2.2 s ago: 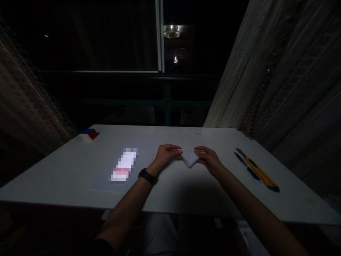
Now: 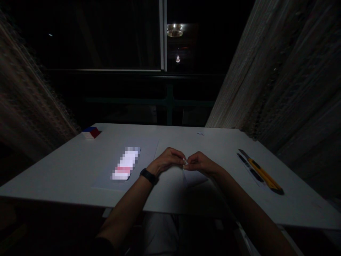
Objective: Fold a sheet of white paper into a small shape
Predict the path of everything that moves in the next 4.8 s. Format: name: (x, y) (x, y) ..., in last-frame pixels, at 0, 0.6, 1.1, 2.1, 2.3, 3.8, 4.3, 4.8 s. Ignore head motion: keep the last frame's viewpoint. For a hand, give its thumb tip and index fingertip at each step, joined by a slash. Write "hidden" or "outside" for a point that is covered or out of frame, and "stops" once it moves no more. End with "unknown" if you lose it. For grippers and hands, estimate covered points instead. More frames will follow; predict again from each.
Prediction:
folded white paper: (193, 176) (194, 176) (194, 175) (194, 174) (194, 174) (189, 152) (188, 148) (190, 147)
left hand: (185, 164)/(185, 161) (185, 164)/(185, 159) (185, 161)/(185, 159) (187, 157)/(184, 164) (188, 159)/(184, 164) (178, 144)/(179, 150) stops
right hand: (185, 169)/(189, 170) (186, 169)/(191, 170) (186, 168)/(191, 169) (186, 167)/(191, 168) (185, 168)/(191, 169) (196, 149)/(199, 150) (193, 148)/(193, 145) (187, 153)/(189, 148)

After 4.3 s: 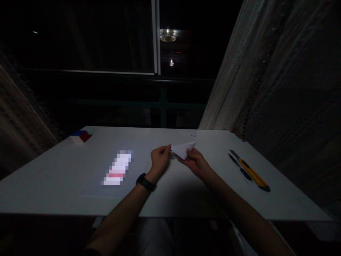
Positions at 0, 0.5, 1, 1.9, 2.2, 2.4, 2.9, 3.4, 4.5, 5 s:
left hand: (171, 146)/(173, 151) (172, 146)/(174, 152) (170, 144)/(171, 150) (172, 146)/(173, 150) (172, 145)/(173, 150) (173, 146)/(174, 150) (178, 150)/(175, 157) stops
right hand: (187, 150)/(186, 147) (181, 155)/(183, 150) (179, 159)/(181, 152) (185, 150)/(186, 149) (186, 150)/(187, 149) (187, 150)/(188, 149) (187, 150)/(187, 149) (193, 146)/(196, 149) (196, 146)/(200, 149) (195, 146)/(196, 148)

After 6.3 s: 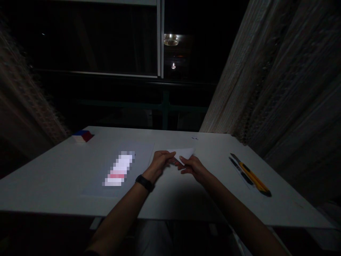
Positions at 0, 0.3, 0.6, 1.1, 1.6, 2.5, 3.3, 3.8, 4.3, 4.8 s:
folded white paper: (184, 154) (183, 154) (180, 153) (182, 154) (183, 158) (184, 156) (187, 158) (174, 163) (177, 169) (177, 168)
left hand: (177, 153)/(173, 158) (177, 153)/(173, 158) (175, 151)/(171, 157) (176, 152)/(173, 158) (179, 154)/(176, 159) (176, 153)/(176, 152) (176, 153)/(176, 152) (171, 160)/(172, 160) stops
right hand: (179, 158)/(178, 160) (178, 160)/(178, 160) (178, 161)/(180, 164) (180, 158)/(182, 161) (184, 155)/(185, 154) (188, 153)/(189, 153) (197, 149)/(200, 153) (175, 171)/(174, 160) (182, 184)/(180, 168) (184, 184)/(179, 172)

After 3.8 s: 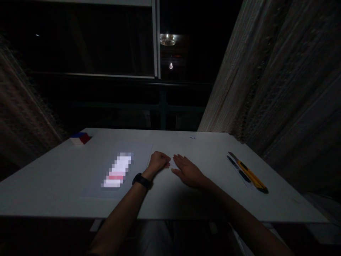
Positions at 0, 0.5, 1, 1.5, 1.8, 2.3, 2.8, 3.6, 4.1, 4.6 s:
folded white paper: (173, 163) (176, 168) (176, 168) (176, 168) (176, 168) (177, 168) (181, 167) (184, 167) (180, 168) (184, 166)
left hand: (170, 159)/(171, 160) (169, 160)/(169, 160) (170, 159)/(169, 160) (169, 160)/(169, 160) (170, 160)/(169, 161) (170, 159)/(170, 158) (184, 185)/(184, 173) (183, 184)/(181, 171) stops
right hand: (174, 171)/(173, 160) (181, 183)/(179, 168) (183, 183)/(178, 172) (184, 182)/(179, 173) (185, 181)/(181, 170) (186, 179)/(182, 169) (190, 175)/(183, 167) (194, 169)/(189, 162) (183, 169)/(183, 169) (192, 159)/(193, 160)

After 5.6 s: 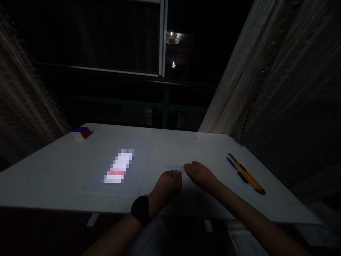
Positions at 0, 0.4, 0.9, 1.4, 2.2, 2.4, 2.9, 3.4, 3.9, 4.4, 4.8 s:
folded white paper: (182, 169) (184, 165) (189, 164) (188, 163) (185, 164) (186, 165) (183, 162) (181, 158) (174, 153) (179, 159) (184, 161)
left hand: (177, 179)/(179, 178) (176, 166)/(180, 167) (181, 162)/(180, 161) (183, 157)/(183, 155) (180, 158)/(180, 156) (181, 159)/(180, 156) (179, 157)/(178, 155) (176, 154)/(174, 152) (167, 151)/(166, 150) (175, 151)/(174, 160) (177, 154)/(174, 161)
right hand: (191, 174)/(183, 170) (193, 164)/(190, 161) (190, 156)/(192, 162) (191, 155)/(191, 157) (185, 160)/(190, 164) (187, 157)/(191, 162) (185, 158)/(190, 164) (185, 159)/(188, 165) (192, 153)/(189, 157) (186, 158)/(186, 158) (193, 153)/(192, 159)

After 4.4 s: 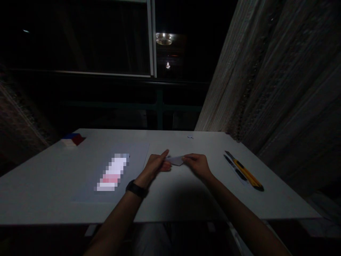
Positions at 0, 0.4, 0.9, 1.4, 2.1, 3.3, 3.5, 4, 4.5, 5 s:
folded white paper: (175, 161) (180, 162) (180, 158) (179, 158) (181, 155) (175, 176) (175, 168) (181, 163) stops
left hand: (170, 153)/(170, 161) (173, 156)/(171, 163) (177, 161)/(175, 163) (174, 156)/(171, 162) (173, 156)/(174, 160) (175, 158)/(173, 165) (170, 152)/(169, 158) (171, 154)/(171, 157) (169, 152)/(170, 157) (171, 154)/(170, 152)
right hand: (182, 159)/(182, 159) (189, 153)/(188, 160) (190, 152)/(187, 159) (182, 162)/(183, 166) (182, 162)/(183, 167) (180, 175)/(186, 180) (181, 163)/(183, 170) (186, 154)/(188, 161) (182, 159)/(185, 166) (183, 159)/(186, 166)

